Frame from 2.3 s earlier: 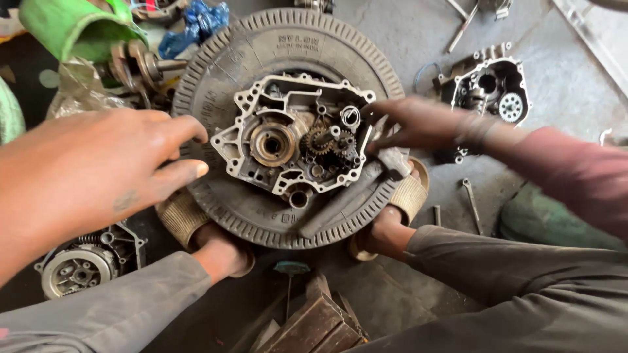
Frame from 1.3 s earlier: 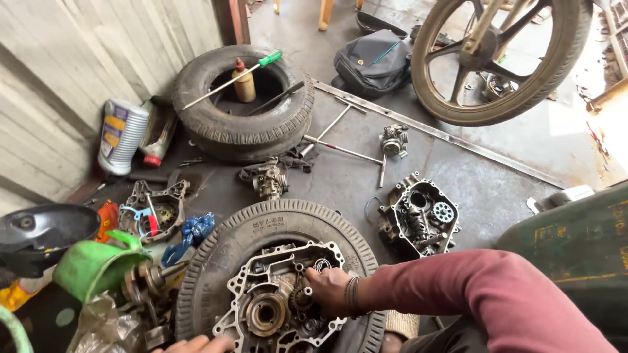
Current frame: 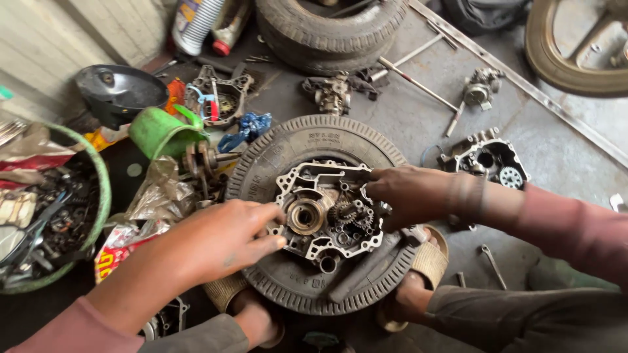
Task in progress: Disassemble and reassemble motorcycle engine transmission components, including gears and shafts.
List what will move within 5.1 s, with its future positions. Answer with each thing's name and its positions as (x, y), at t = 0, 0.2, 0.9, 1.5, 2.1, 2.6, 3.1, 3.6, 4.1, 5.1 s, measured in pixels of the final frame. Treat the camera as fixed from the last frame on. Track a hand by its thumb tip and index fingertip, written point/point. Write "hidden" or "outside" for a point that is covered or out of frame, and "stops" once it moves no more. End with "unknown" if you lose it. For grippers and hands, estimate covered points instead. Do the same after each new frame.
steel transmission shaft with gears: (345, 210) (345, 210) (345, 210) (345, 210) (353, 217) (353, 217) (353, 217) (347, 218) (338, 190) (335, 219)
dark toothed gear with shift fork: (367, 209) (373, 211) (320, 220) (327, 233) (327, 241) (329, 241) (329, 241) (328, 244) (327, 243) (301, 236)
left hand: (285, 245)/(276, 221) (292, 239)/(289, 218) (323, 236)/(319, 241) (325, 242)/(317, 239) (324, 252)/(315, 238) (324, 254)/(314, 241) (323, 255)/(312, 241) (324, 258)/(314, 240) (323, 255)/(313, 236) (297, 234)/(291, 245)
right hand: (388, 228)/(380, 200) (380, 242)/(363, 205) (338, 256)/(306, 197) (371, 228)/(386, 218) (371, 225)/(392, 228) (374, 223)/(391, 229) (362, 228)/(371, 214) (356, 222)/(384, 219) (343, 192)/(373, 185) (395, 185)/(420, 174)

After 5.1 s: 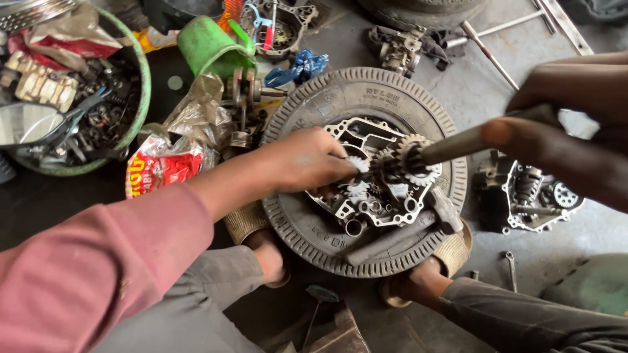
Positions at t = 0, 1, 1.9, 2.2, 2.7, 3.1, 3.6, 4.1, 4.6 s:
steel transmission shaft with gears: (442, 150) (430, 172) hidden hidden (497, 73) (430, 104) (435, 126) (459, 123) (418, 123)
dark toothed gear with shift fork: (355, 175) (343, 179) hidden hidden hidden (358, 137) (360, 155) (370, 147) (372, 148)
left hand: (352, 171)/(339, 182) (355, 167)/(348, 187) (340, 159)/(351, 164) (384, 163)/(413, 115) (403, 138)/(395, 88) (366, 73)/(388, 123) (365, 114)/(387, 142) (374, 113)/(396, 135) (327, 129)/(343, 122)
right hand: (487, 144)/(515, 142) (468, 196)/(483, 148) unknown

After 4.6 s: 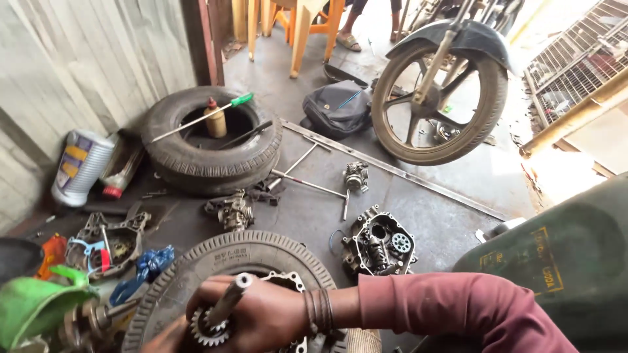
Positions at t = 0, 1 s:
steel transmission shaft with gears: (222, 310) (255, 274)
left hand: (197, 331)/(212, 309) (197, 316)/(221, 330)
right hand: outside/(201, 316) (228, 342)/(212, 302)

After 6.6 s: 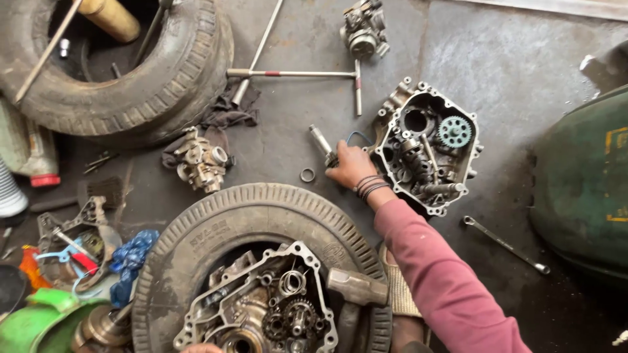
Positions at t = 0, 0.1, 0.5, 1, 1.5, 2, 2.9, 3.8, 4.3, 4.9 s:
dark toothed gear with shift fork: hidden hidden outside outside outside outside (341, 282) (300, 324) (302, 319) (307, 313)
right hand: (327, 173)/(341, 153) (323, 176)/(337, 157) (328, 176)/(344, 158) (272, 244)/(266, 237) outside/(247, 340) outside/(237, 336) (346, 290)/(336, 274) (315, 333)/(297, 310) (331, 319)/(297, 300) (322, 311)/(304, 293)

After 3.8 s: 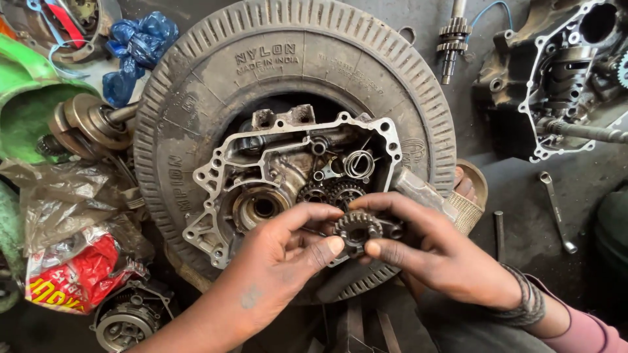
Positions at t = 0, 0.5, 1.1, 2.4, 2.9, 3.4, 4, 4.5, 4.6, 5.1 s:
dark toothed gear with shift fork: (359, 231) (358, 224) (358, 217) (354, 214) (348, 206) stops
left hand: (337, 245)/(344, 221) (341, 227)/(350, 215) (344, 227)/(343, 208) (343, 225)/(338, 204) (331, 209)/(332, 193) (334, 223)/(342, 190) (332, 221)/(337, 192) (326, 220)/(336, 190) (325, 225)/(341, 184) (324, 231)/(344, 183)
right hand: (374, 250)/(355, 211) (399, 244)/(358, 199) (381, 225)/(362, 192) (371, 233)/(364, 191) (374, 242)/(365, 191) (368, 242)/(366, 203) (370, 239)/(369, 198) (375, 236)/(367, 209) (375, 237)/(368, 208) (375, 236)/(371, 216)

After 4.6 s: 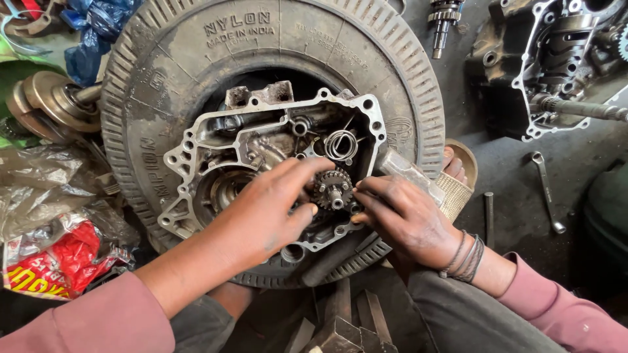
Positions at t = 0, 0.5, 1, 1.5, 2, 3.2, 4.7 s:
dark toothed gear with shift fork: (334, 189) (334, 191) (334, 190) (337, 194) (334, 192) (367, 237) (384, 236)
left hand: (310, 208)/(327, 164) (308, 214)/(330, 163) (309, 211)/(331, 164) (319, 212)/(339, 161) (329, 206)/(330, 169) (355, 255)/(363, 221) (349, 252)/(352, 237)
right hand: (364, 221)/(357, 191) (364, 220)/(359, 199) (357, 221)/(356, 198) (349, 223)/(353, 200) (341, 233)/(349, 201) (384, 262)/(384, 238) (418, 287)/(435, 235)

